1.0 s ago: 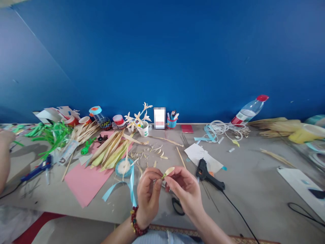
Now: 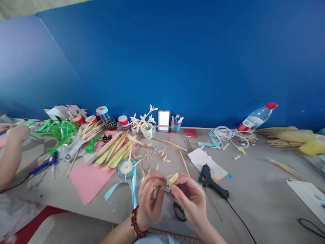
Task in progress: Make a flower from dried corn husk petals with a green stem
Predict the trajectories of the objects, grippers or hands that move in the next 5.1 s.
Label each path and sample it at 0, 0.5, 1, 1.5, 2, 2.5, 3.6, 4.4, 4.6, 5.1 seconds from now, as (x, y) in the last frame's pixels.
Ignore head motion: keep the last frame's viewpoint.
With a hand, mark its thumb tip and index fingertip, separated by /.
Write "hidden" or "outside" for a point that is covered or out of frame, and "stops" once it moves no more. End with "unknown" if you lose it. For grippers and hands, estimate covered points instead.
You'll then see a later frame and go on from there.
corn husk flower with green stem: (172, 180) (173, 181) (177, 185) (173, 177) (176, 182) (179, 186) (163, 169) (166, 171) stops
left hand: (160, 186)/(165, 187) (161, 188)/(167, 188) (162, 188)/(169, 188) (162, 184)/(166, 184) (161, 187)/(169, 188) (165, 190)/(171, 191) (163, 178)/(162, 181) stops
right hand: (171, 186)/(172, 189) (172, 185)/(173, 188) (176, 189)/(176, 192) (172, 182)/(173, 184) (176, 183)/(175, 187) (174, 181)/(175, 185) (175, 174)/(174, 172) (169, 175)/(168, 177) (168, 175)/(168, 177) (168, 175)/(169, 179)

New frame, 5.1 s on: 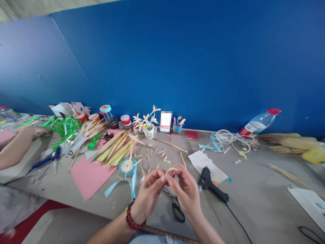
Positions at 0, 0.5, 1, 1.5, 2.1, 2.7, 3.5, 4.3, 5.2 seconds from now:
corn husk flower with green stem: (168, 171) (164, 168) (165, 168) (169, 174) (172, 176) (174, 174) (170, 177) (167, 180) (154, 181)
left hand: (165, 177)/(164, 180) (162, 174)/(162, 178) (161, 173)/(161, 180) (160, 178)/(163, 180) (162, 183)/(166, 182) (167, 180)/(168, 185) (164, 179)/(166, 179) (164, 185)/(164, 186) (155, 188)/(155, 192)
right hand: (169, 175)/(170, 179) (169, 184)/(169, 188) (181, 175)/(183, 182) (180, 177)/(179, 182) (168, 182)/(170, 182) (171, 179)/(174, 181) (168, 184)/(171, 186) (166, 189)/(169, 190) (156, 193)/(158, 195)

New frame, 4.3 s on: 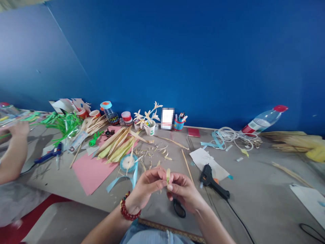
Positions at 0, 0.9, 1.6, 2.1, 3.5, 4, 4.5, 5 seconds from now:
corn husk flower with green stem: (168, 177) (156, 177) (150, 172) (150, 170) (167, 174) (164, 172) (166, 171) (167, 170)
pale corn husk petal: (158, 163) (158, 163) (158, 164) (159, 163) (177, 175) stops
black hot glue gun: (210, 179) (210, 179) (210, 179) (210, 179) (210, 180) (215, 175) (244, 180) (196, 194)
left hand: (166, 182)/(166, 183) (157, 184)/(156, 189) (151, 177)/(148, 182) (151, 173)/(147, 179) (168, 178)/(165, 182) (167, 178)/(163, 180) (168, 177)/(164, 180) (169, 178)/(166, 179)
right hand: (168, 185)/(170, 187) (157, 189)/(160, 192) (163, 165)/(162, 162) (161, 163)/(162, 164) (214, 187)/(212, 179) (222, 184)/(219, 175) (238, 187)/(228, 180) (189, 202)/(187, 209)

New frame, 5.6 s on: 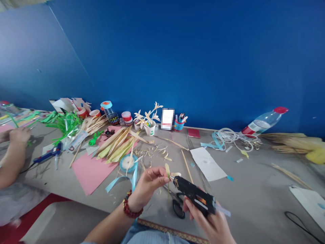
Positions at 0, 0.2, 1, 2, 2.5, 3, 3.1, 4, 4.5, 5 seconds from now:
corn husk flower with green stem: (168, 171) (168, 172) (168, 171) (168, 171) (167, 170) (165, 170) (165, 169) (160, 166) (167, 171) (171, 176)
pale corn husk petal: (176, 174) (176, 174) (177, 175) (176, 175) (175, 174) (172, 172) (173, 173) (166, 168) (176, 175) (179, 187)
black hot glue gun: (196, 195) (196, 195) (196, 196) (195, 197) (222, 190) (220, 178) (218, 179) (221, 184) stops
left hand: (170, 179)/(167, 180) (170, 179)/(167, 180) (170, 179)/(166, 180) (169, 178)/(165, 180) (169, 177)/(165, 178) (166, 174)/(163, 178) (166, 175)/(163, 179) (161, 172)/(158, 175) (170, 178)/(167, 181) (172, 183)/(168, 183)
right hand: (190, 201)/(186, 209) (189, 199)/(186, 211) (188, 200)/(187, 211) (188, 202)/(187, 212) (216, 199)/(202, 194) (221, 184)/(224, 180) (219, 185)/(223, 180) (237, 170)/(224, 169) (180, 179)/(179, 175) (180, 184)/(178, 184)

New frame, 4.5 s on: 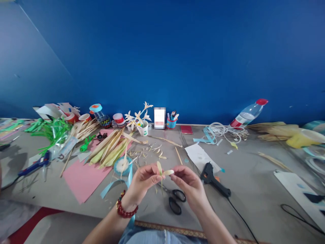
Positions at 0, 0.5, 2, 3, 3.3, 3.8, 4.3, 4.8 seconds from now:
corn husk flower with green stem: (160, 169) (163, 175) (166, 177) (166, 178) (166, 179) (167, 181) (162, 173) (162, 172)
pale corn husk petal: (169, 172) (172, 185) (173, 183) (173, 180) (174, 181) (176, 183) (168, 173) (168, 169)
left hand: (163, 176)/(160, 179) (165, 181)/(161, 182) (167, 184)/(163, 186) (167, 186)/(164, 187) (168, 186)/(163, 187) (169, 184)/(166, 190) (163, 178)/(161, 182) (163, 177)/(161, 178)
right hand: (173, 176)/(172, 172) (172, 181)/(170, 181) (170, 182)/(172, 182) (170, 184)/(173, 178) (171, 185)/(173, 179) (172, 187)/(173, 185) (168, 184)/(169, 183) (166, 181)/(166, 184)

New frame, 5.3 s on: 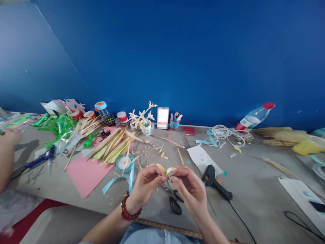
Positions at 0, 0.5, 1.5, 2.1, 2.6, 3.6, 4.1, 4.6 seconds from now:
corn husk flower with green stem: (166, 173) (167, 175) (168, 177) (166, 174) (166, 171) (154, 164) (149, 163) (158, 165)
pale corn husk petal: (171, 170) (174, 173) (176, 177) (173, 173) (171, 168) (159, 160) (154, 159) (163, 161)
left hand: (167, 177)/(164, 181) (170, 179)/(166, 184) (171, 181)/(167, 186) (168, 180)/(165, 185) (165, 174)/(163, 179) (155, 168)/(153, 173) (150, 167)/(148, 172) (157, 169)/(155, 175)
right hand: (173, 177)/(173, 179) (172, 178)/(170, 182) (172, 180)/(171, 185) (178, 175)/(174, 180) (173, 173)/(174, 177) (186, 175)/(186, 179) (187, 170)/(185, 166) (215, 186)/(215, 175)

